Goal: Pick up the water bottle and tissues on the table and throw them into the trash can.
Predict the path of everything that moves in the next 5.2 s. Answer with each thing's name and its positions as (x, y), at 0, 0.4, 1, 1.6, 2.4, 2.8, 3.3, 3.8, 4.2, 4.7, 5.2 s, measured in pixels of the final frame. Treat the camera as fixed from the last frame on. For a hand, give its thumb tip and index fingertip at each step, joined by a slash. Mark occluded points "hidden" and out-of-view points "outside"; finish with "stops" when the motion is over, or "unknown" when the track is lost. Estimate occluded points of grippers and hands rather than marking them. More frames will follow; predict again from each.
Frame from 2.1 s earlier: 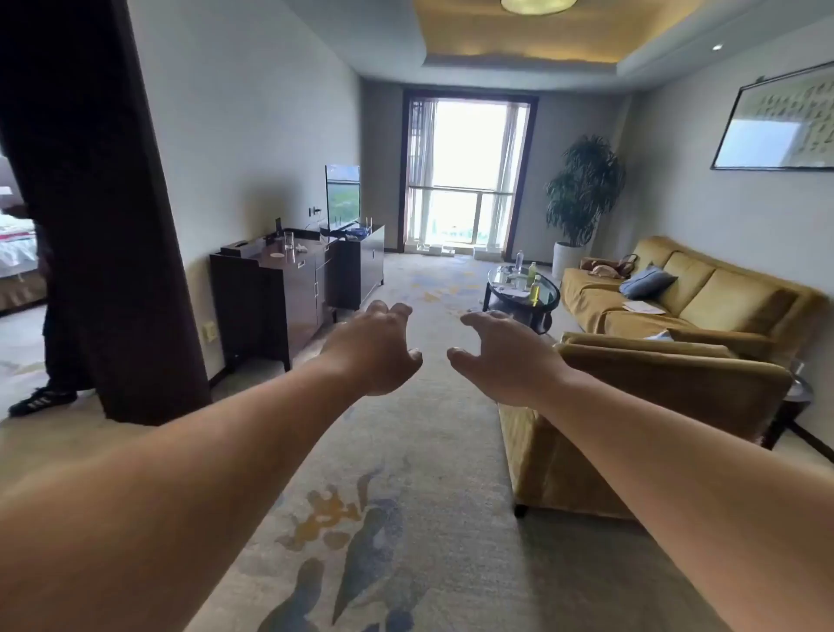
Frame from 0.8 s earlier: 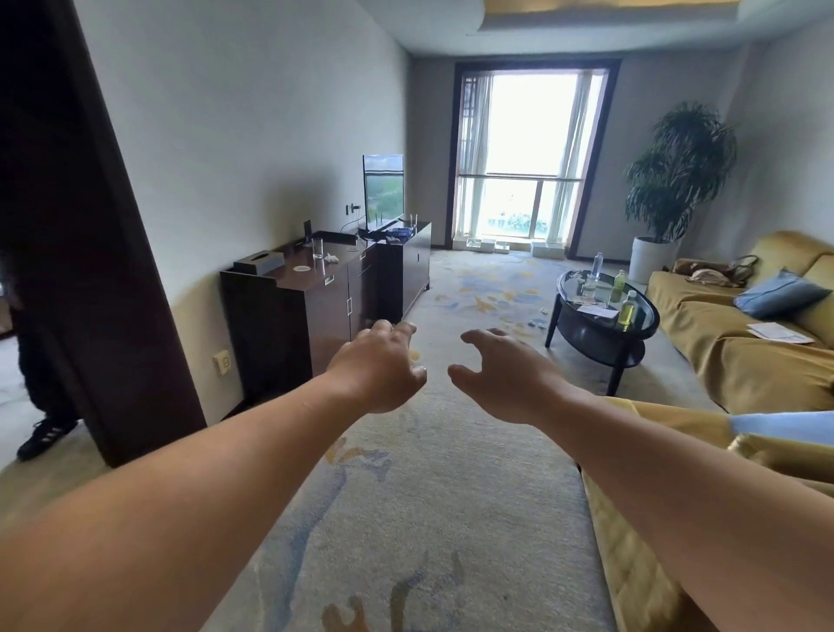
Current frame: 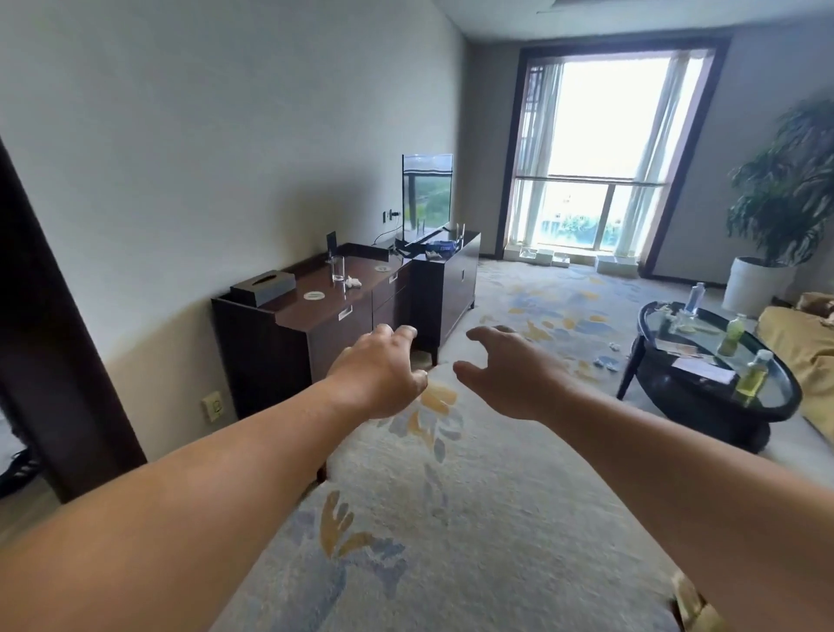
crumpled white tissue: (353, 281) (353, 281) (353, 281) (353, 281) (353, 281) hidden hidden hidden hidden (431, 235) (429, 241)
left hand: (427, 368)/(415, 325) (397, 291)/(391, 269) (407, 252)/(401, 241) (384, 234)/(378, 226) (363, 269)/(357, 269) (355, 282)/(354, 280) (371, 246)/(371, 249) (409, 214)/(412, 216) (441, 208)/(441, 209) (437, 222)/(438, 223) (433, 248)/(439, 247)
right hand: (457, 356)/(466, 321) (412, 287)/(422, 269) (418, 244)/(422, 239) (396, 228)/(398, 224) (376, 247)/(374, 245) (370, 259)/(369, 259) (379, 241)/(379, 240) (418, 213)/(420, 209) (449, 206)/(450, 206) (448, 219)/(449, 218) (443, 232)/(443, 232)

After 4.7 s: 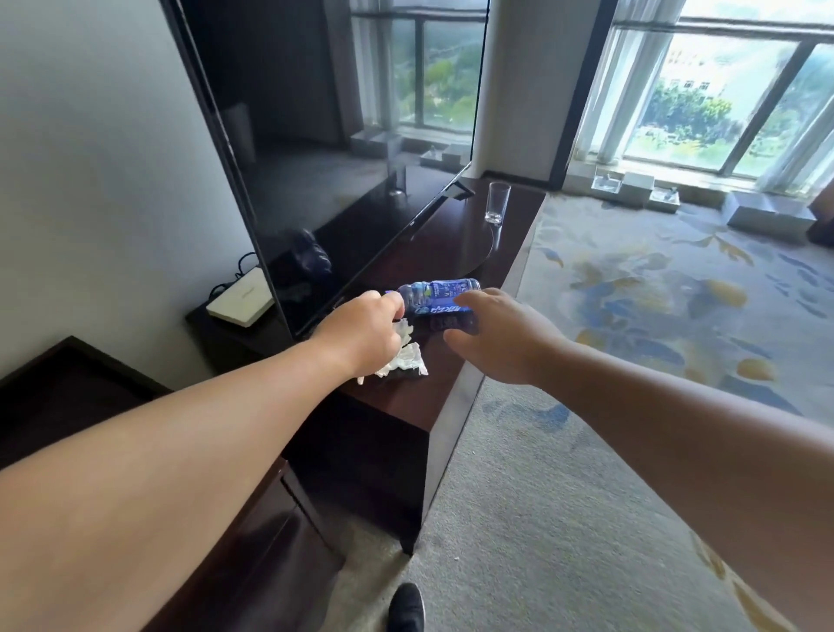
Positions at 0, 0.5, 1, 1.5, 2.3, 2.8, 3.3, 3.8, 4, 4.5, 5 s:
dark-blue-label plastic bottle: (437, 296) (437, 296) (437, 296) (437, 296) (437, 296) (437, 296) (425, 298) (433, 289) (447, 267) (541, 191) (666, 134)
crumpled white tissue: (361, 379) (365, 375) (367, 371) (370, 368) (416, 263) (393, 309) (378, 320) (385, 310) (399, 290) hidden hidden
crumpled off-white tissue: (404, 354) (404, 354) (404, 354) (393, 349) (419, 256) hidden hidden hidden hidden hidden hidden
left hand: (392, 323)/(399, 311) (394, 355)/(419, 336) (387, 342)/(388, 344) (374, 331)/(364, 336) (443, 244)/(428, 248) (392, 291)/(397, 294) (386, 304)/(380, 309) (394, 295)/(386, 299) (409, 277)/(401, 280) (492, 192)/(478, 199) (620, 133)/(609, 142)
right hand: (446, 327)/(452, 295) (431, 308)/(435, 290) (420, 321)/(419, 307) (405, 341)/(394, 335) (433, 249)/(422, 250) (448, 276)/(442, 259) (431, 310)/(425, 280) (440, 300)/(440, 278) (449, 278)/(454, 254) (536, 202)/(548, 183) (660, 145)/(670, 129)

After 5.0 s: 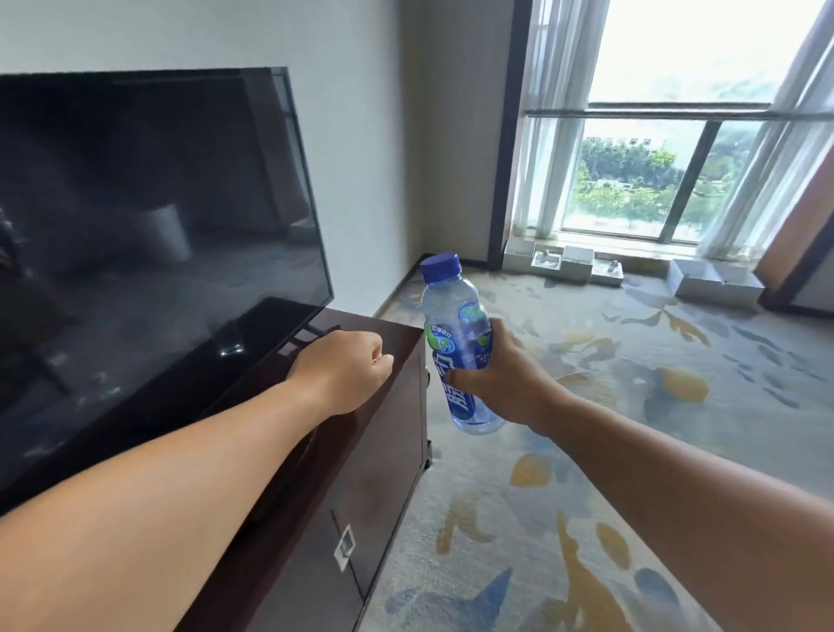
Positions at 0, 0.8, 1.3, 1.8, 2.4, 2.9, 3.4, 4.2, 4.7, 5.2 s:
dark-blue-label plastic bottle: (460, 345) (513, 242) (521, 209) (463, 195) (391, 192) (352, 229) (343, 285) (350, 370) stops
crumpled white tissue: hidden hidden hidden hidden hidden (362, 239) (342, 282) (355, 351) hidden hidden
left hand: (385, 351)/(363, 371) (470, 244)/(458, 253) (487, 208)/(481, 213) (438, 191)/(432, 198) (376, 191)/(376, 194) (351, 225)/(351, 224) (344, 280)/(341, 277) (348, 352)/(338, 352) (371, 323)/(361, 325) (390, 337)/(380, 339)
right hand: (443, 374)/(467, 335) (504, 252)/(519, 233) (520, 212)/(526, 199) (466, 194)/(468, 184) (400, 186)/(396, 178) (369, 213)/(359, 209) (356, 265)/(344, 262) (357, 339)/(341, 333) (375, 302)/(362, 302) (392, 310)/(383, 309)

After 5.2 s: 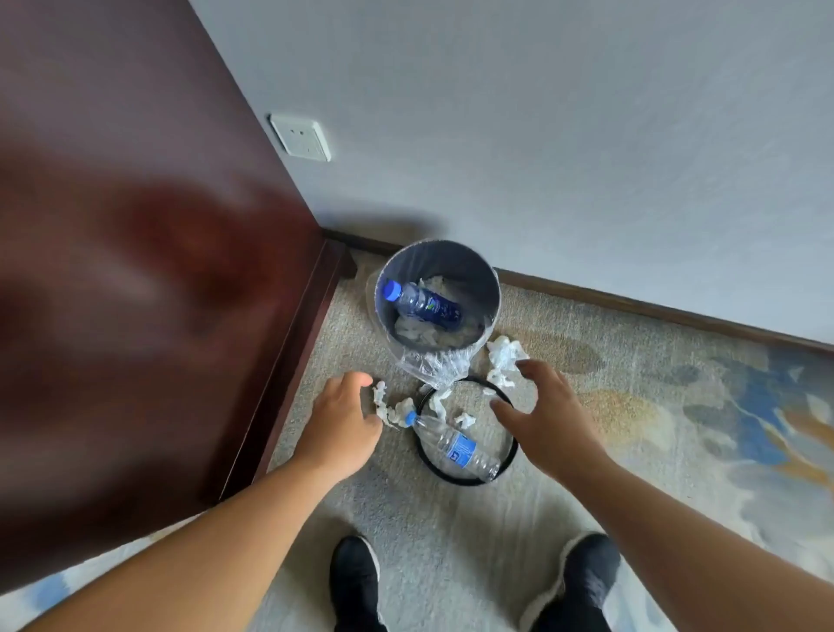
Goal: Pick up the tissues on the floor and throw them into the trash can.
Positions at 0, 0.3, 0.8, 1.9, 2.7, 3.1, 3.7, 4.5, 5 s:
clear bottle with light blue cap: (453, 444) (453, 444) (437, 433) (455, 436) (440, 278) (453, 297) stops
white tissue wad: (401, 412) (401, 412) (401, 412) (401, 412) (401, 412) (401, 412) (401, 412) (408, 411) (406, 395)
left hand: (369, 408)/(370, 373) (368, 421)/(368, 393) (383, 406)/(382, 385) (381, 400)/(381, 376) (369, 369)/(365, 339) (381, 391)/(376, 367) (392, 421)/(391, 382) (405, 421)/(410, 395) (404, 395)/(408, 388)
right hand: (490, 397)/(517, 356) (459, 429)/(476, 395) (434, 452)/(447, 415) (445, 453)/(439, 402) (433, 310)/(451, 263) (484, 353)/(496, 334) (458, 408)/(464, 390) (456, 412)/(459, 396) (460, 414)/(463, 399)

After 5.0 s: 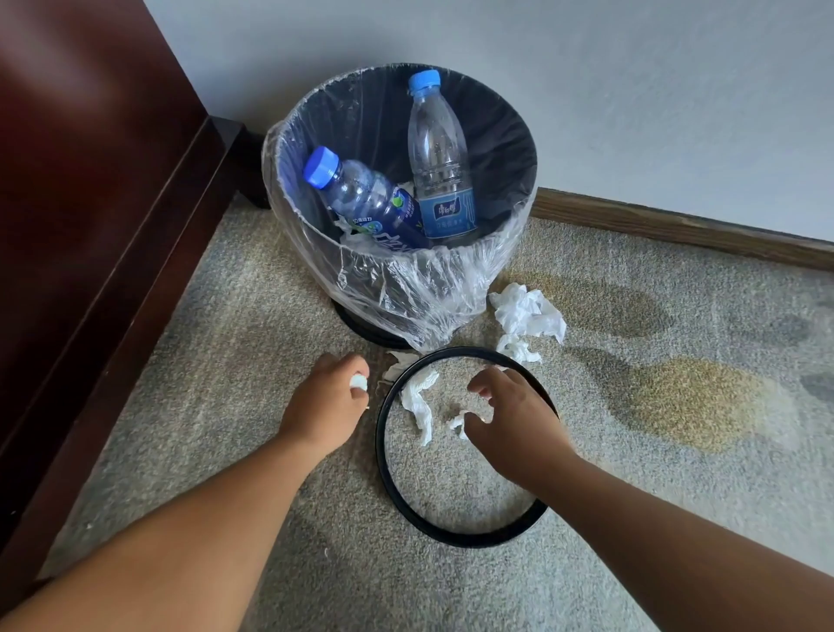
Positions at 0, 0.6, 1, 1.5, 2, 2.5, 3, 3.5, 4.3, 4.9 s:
white tissue wad: (358, 383) (392, 381) (407, 389) (493, 388) (428, 401) (418, 404) (422, 374) (441, 368) (450, 387) (376, 413)
small white tissue ball: (460, 424) (466, 424) (472, 415) (461, 394) hidden hidden hidden hidden hidden hidden
large crumpled white tissue: (526, 311) (526, 311) (526, 311) (526, 311) (526, 311) (526, 311) (510, 303) (544, 309) (563, 311) (446, 396)
small crumpled white tissue: (517, 349) (517, 349) (517, 349) (517, 349) (517, 349) (517, 349) (517, 349) (517, 349) (537, 320) hidden
left hand: (354, 383)/(362, 371) (399, 388)/(392, 397) (414, 383)/(405, 404) (482, 394)/(470, 377) (409, 394)/(409, 396) (406, 397)/(400, 406) (419, 387)/(412, 396) (430, 384)/(426, 394) (434, 387)/(429, 398) (384, 391)/(380, 404)
right hand: (463, 407)/(466, 380) (464, 432)/(464, 393) (474, 410)/(466, 407) (475, 389)/(474, 390) (528, 375)/(525, 379) (530, 353)/(534, 339) (502, 319)/(507, 285) (556, 319)/(535, 293) (572, 316)/(571, 322) (458, 401)/(440, 380)

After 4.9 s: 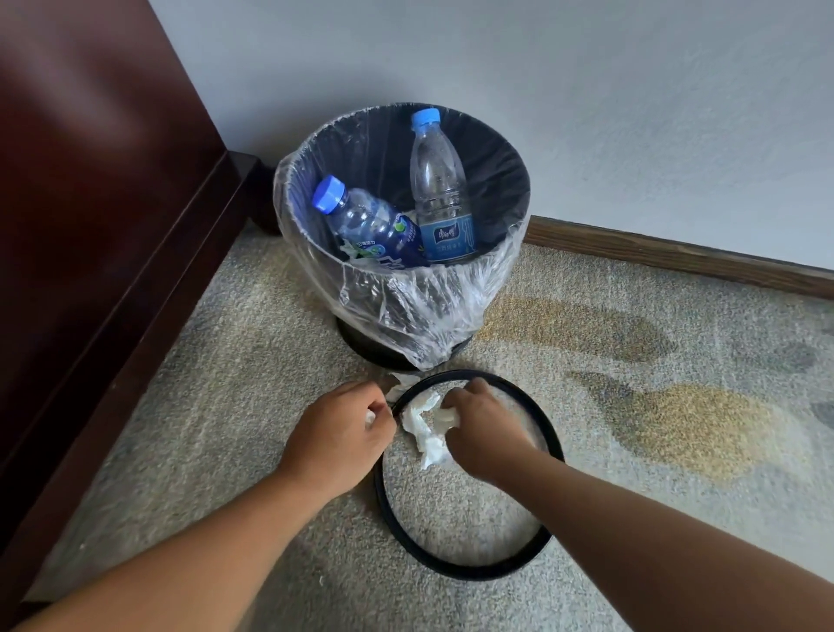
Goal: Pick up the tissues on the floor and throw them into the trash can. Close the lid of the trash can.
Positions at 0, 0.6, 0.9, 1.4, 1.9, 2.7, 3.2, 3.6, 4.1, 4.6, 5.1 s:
black trash can ring lid: (469, 474) (469, 474) (469, 474) (469, 474) (469, 474) (469, 474) (469, 474) (471, 471) (468, 470) (472, 480) (585, 485)
white tissue wad: (370, 417) (355, 418) (358, 414) (368, 408) (363, 346) hidden hidden hidden hidden hidden hidden
large crumpled white tissue: (446, 417) (413, 414) (431, 398) (495, 389) (572, 270) hidden hidden hidden hidden hidden hidden
long white tissue strip: (424, 430) (413, 414) (428, 398) (455, 406) (498, 303) hidden hidden hidden hidden hidden hidden
left hand: (383, 409)/(379, 421) (367, 407)/(362, 423) (374, 405)/(369, 420) (388, 396)/(373, 417) (405, 315)/(362, 363) (357, 137)/(359, 153) (417, 444)/(407, 453) (394, 428)/(378, 417) (383, 435)/(373, 438) (361, 441)/(353, 429) (437, 456)/(434, 468)
right hand: (458, 423)/(440, 402) (422, 418)/(424, 396) (434, 403)/(436, 399) (484, 388)/(473, 391) (536, 268)/(533, 282) (476, 147)/(479, 127) (535, 378)/(535, 359) (536, 421)/(540, 399) (552, 439)/(553, 431) (592, 434)/(571, 423) (744, 416)/(718, 406)

